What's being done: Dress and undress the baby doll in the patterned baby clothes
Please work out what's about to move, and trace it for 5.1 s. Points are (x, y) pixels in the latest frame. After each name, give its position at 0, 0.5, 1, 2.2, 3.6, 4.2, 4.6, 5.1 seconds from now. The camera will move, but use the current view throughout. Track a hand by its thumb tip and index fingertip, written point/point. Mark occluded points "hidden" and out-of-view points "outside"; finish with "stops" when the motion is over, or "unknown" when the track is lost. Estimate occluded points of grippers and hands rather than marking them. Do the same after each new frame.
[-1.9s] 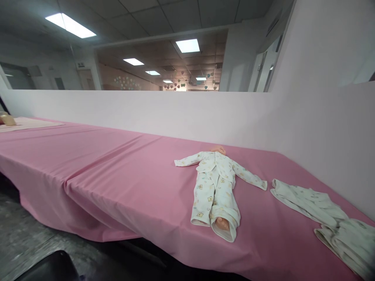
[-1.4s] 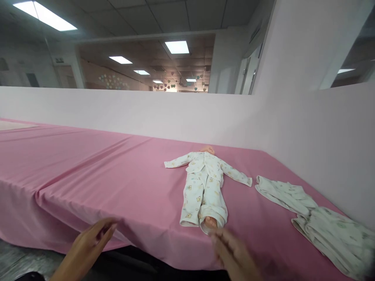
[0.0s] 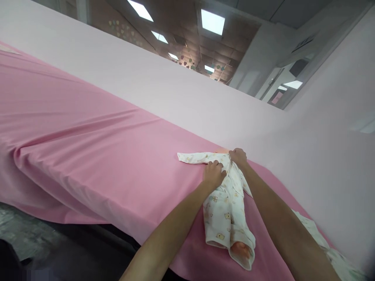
baby shirt with yellow animal print: (226, 165) (226, 167) (226, 168) (225, 168) (227, 170) (226, 172) stops
right hand: (230, 153)/(231, 155) (230, 154)/(234, 155) (231, 156)/(234, 157) (229, 164)/(236, 167) (232, 166)/(234, 167) (235, 168)/(237, 168) (235, 168)/(236, 169) (237, 171)/(239, 172)

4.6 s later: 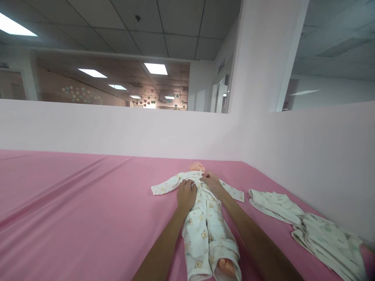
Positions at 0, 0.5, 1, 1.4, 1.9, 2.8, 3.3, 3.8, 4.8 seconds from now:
baby shirt with yellow animal print: (199, 184) (200, 186) (202, 184) (201, 182) (201, 182) (213, 183) (209, 183) (206, 184) (215, 188)
left hand: (193, 184)/(194, 184) (194, 185)/(195, 184) (202, 188)/(201, 184) (200, 189)/(199, 190) (203, 191)/(201, 190) (164, 174)/(166, 178) (178, 176)/(173, 175) (174, 173)/(174, 175) (173, 175)/(177, 179)
right hand: (202, 178)/(204, 178) (205, 180)/(206, 180) (209, 180)/(209, 179) (203, 185)/(205, 188) (206, 187)/(206, 188) (236, 179)/(235, 183) (215, 176)/(215, 175) (182, 181)/(179, 175) (179, 183)/(180, 172)

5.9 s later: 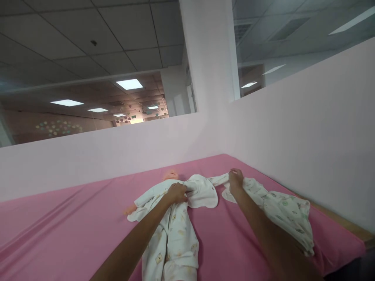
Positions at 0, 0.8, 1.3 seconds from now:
left hand: (187, 199)/(186, 194) (202, 191)/(204, 189) (199, 187)/(198, 183)

